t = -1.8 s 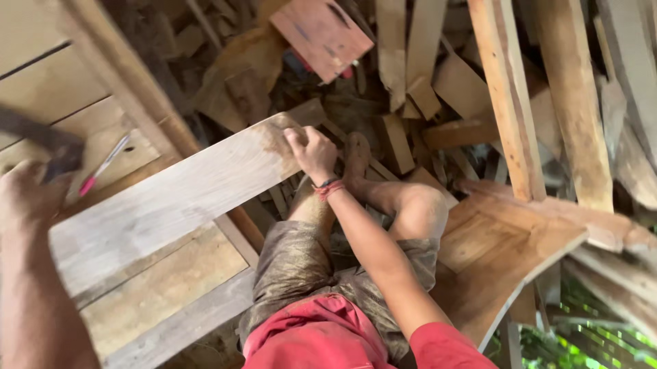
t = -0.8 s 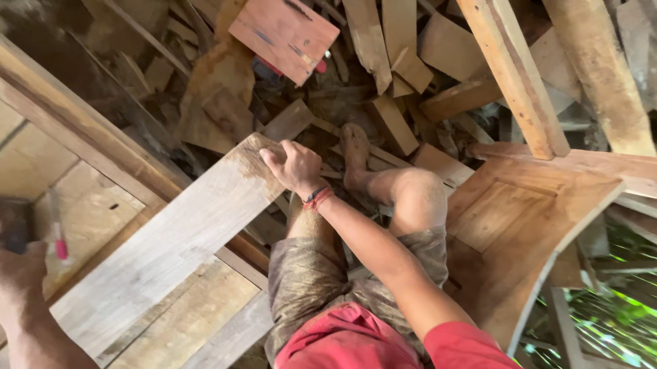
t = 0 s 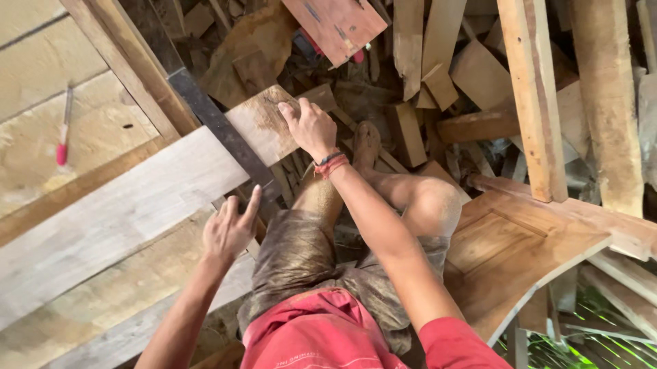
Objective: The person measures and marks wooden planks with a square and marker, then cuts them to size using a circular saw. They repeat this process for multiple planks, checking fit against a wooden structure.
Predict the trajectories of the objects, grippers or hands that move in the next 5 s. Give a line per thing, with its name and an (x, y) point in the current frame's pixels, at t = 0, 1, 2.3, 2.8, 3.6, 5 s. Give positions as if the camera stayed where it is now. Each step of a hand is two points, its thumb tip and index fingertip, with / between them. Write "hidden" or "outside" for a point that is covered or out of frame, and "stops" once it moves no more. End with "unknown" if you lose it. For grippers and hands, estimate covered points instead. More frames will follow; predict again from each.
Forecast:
long pale wooden plank: (128, 217) (140, 199) stops
dark metal try square: (226, 138) (203, 136) (223, 117) (230, 123) (232, 108) (242, 136)
red circular saw with plywood base: (334, 26) (334, 26) (325, 177) (323, 172) (313, 155) (305, 151)
left hand: (249, 215)/(258, 188) (231, 217)/(244, 187) (236, 203)/(247, 162) (243, 210)/(252, 165) (250, 201)/(262, 157) (243, 214)/(254, 176)
right hand: (283, 105)/(299, 104) (388, 49)/(358, 62) (360, 205)/(363, 187) (330, 211)/(336, 206) (326, 186)/(323, 170) (319, 189)/(323, 182)

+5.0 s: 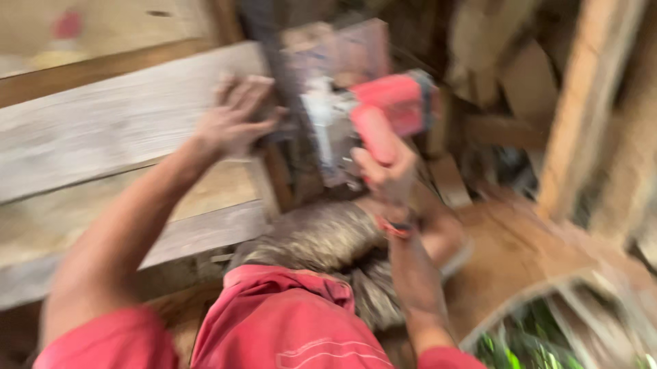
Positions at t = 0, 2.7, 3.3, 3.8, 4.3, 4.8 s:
dark metal try square: (277, 72) (226, 143) (226, 134) (216, 134) (206, 138) (211, 143)
red circular saw with plywood base: (354, 108) (404, 56) (409, 57) (410, 49) (401, 49) (385, 6)
left hand: (257, 156)/(279, 119) (264, 223)/(272, 201) (261, 221)/(268, 196) (257, 221)/(260, 194) (253, 218)/(255, 194) (255, 218)/(260, 198)
right hand: (360, 151)/(365, 145) (426, 57)/(425, 47) (410, 78)/(410, 77) (412, 75)/(406, 66) (397, 79)/(394, 68) (394, 17)/(383, 7)

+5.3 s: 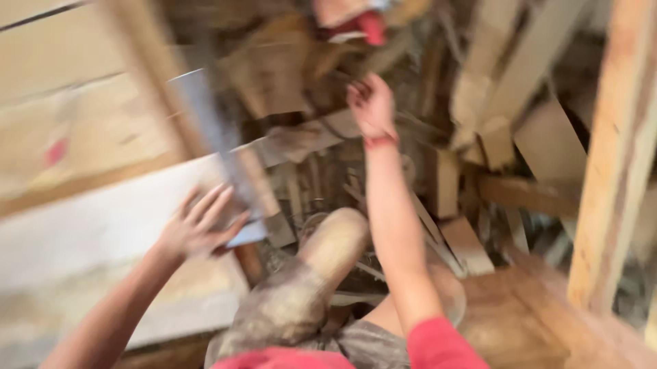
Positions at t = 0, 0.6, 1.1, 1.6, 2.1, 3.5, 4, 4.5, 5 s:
long pale wooden plank: (103, 225) (103, 225) (103, 225) (103, 225) (46, 229) outside outside (185, 316) (206, 315)
dark metal try square: (221, 154) (61, 135) outside outside outside outside outside outside hidden
pen with pink cap: (62, 133) (62, 133) (62, 133) (229, 245) (256, 140) (313, 230) (235, 342) (222, 324) (290, 306)
left hand: (230, 243)/(244, 215) (110, 199)/(126, 189) (69, 135)/(42, 127) (220, 243)/(219, 233) (193, 248)/(198, 245) outside outside (187, 333)/(221, 309) (199, 329)/(230, 311)
right hand: (374, 67)/(364, 73) (272, 206)/(291, 182) (267, 220)/(287, 185) (226, 252)/(206, 237) (250, 148)/(253, 106) (343, 195)/(343, 192) (270, 298)/(286, 289) (254, 294)/(261, 284) (315, 284)/(332, 273)

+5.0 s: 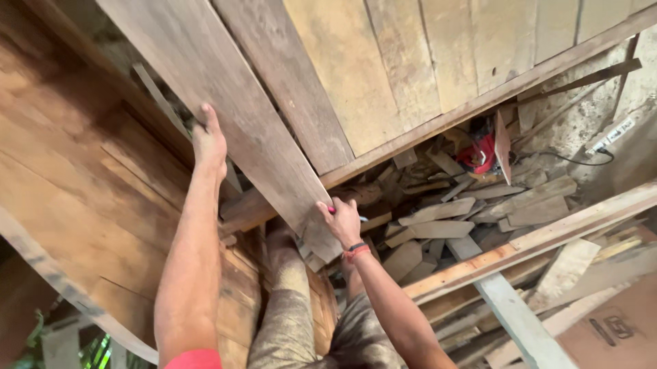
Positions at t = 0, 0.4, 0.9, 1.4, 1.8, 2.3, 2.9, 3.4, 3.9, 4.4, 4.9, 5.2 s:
long pale wooden plank: (231, 108) (234, 116) (218, 92) (227, 129) (243, 147) (258, 167) (259, 164) (260, 163) (257, 167) (281, 183) (293, 186) (295, 192)
pen with pink cap: (344, 213) (342, 216) (335, 212) (350, 208) (356, 207) (337, 196) (338, 192) (338, 197) (335, 201) (348, 202) (303, 220) (309, 213)
left hand: (205, 103)/(204, 114) (209, 108)/(202, 115) (209, 105)/(202, 111) (209, 115)/(201, 119) (267, 182)/(248, 180) (270, 188)/(237, 172) (271, 186)/(237, 169) (270, 186)/(236, 170) (273, 184)/(247, 174) (258, 174)/(247, 167) (266, 169)/(256, 177) (238, 190)/(252, 190)
right hand: (317, 204)/(332, 211) (316, 210)/(332, 217) (316, 207)/(333, 213) (341, 200)/(340, 198) (350, 199)/(340, 196) (319, 186)/(314, 182) (321, 183)/(314, 183) (320, 187)/(314, 185) (320, 190)/(316, 186) (330, 192)/(328, 183) (286, 210)/(285, 203) (290, 206)/(287, 200)

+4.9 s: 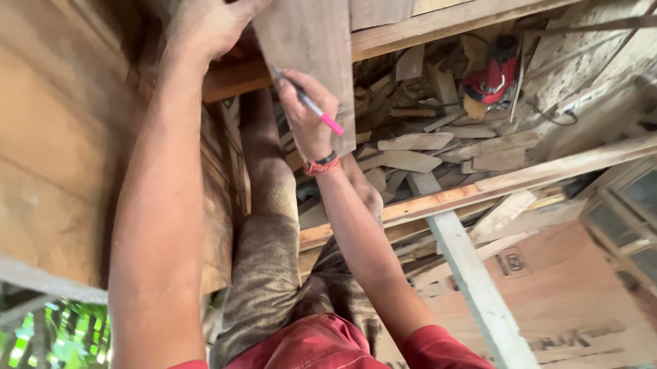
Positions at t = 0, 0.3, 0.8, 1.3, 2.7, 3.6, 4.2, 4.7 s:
long pale wooden plank: (308, 41) (285, 59) (304, 56) (308, 69) outside outside outside (634, 74)
pen with pink cap: (310, 103) (315, 96) (317, 94) (320, 96) (362, 165) (473, 119) (468, 18) (421, 128)
left hand: (263, 2)/(239, 17) (211, 24)/(230, 37) (311, 120)/(309, 106) (310, 122)/(308, 109) outside outside outside unknown
right hand: (286, 82)/(285, 70) (291, 78)/(288, 66) (293, 76)/(291, 66) (295, 77)/(294, 66) (360, 141)/(355, 143) (485, 98)/(484, 85) outside (432, 106)/(445, 114)

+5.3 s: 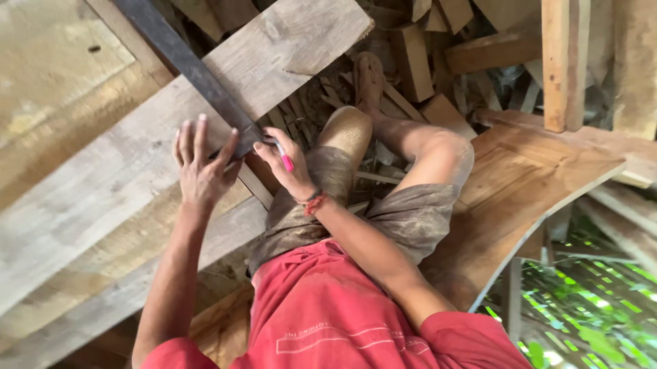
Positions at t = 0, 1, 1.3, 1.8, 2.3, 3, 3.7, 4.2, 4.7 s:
long pale wooden plank: (154, 149) (154, 149) (154, 149) (154, 149) (154, 149) (154, 149) (139, 104) (173, 76) (173, 76)
dark metal try square: (200, 77) (187, 85) (194, 86) (197, 83) (203, 77) (183, 92) (144, 59) (150, 51) (147, 98)
pen with pink cap: (279, 152) (280, 155) (288, 133) (237, 95) (236, 81) (219, 215) (229, 214) (229, 214) hidden
left hand: (238, 160)/(237, 134) (234, 177)/(235, 141) (235, 177)/(238, 142) (237, 174)/(243, 138) (241, 170)/(244, 133) (224, 181)/(218, 140) (194, 170)/(192, 123) (209, 157)/(204, 119) (213, 176)/(204, 141)
right hand: (256, 143)/(261, 130) (264, 140)/(262, 130) (269, 121)/(265, 110) (221, 95)/(219, 79) (222, 78)/(216, 69) (237, 216)/(243, 217) (267, 93)/(209, 27) outside outside

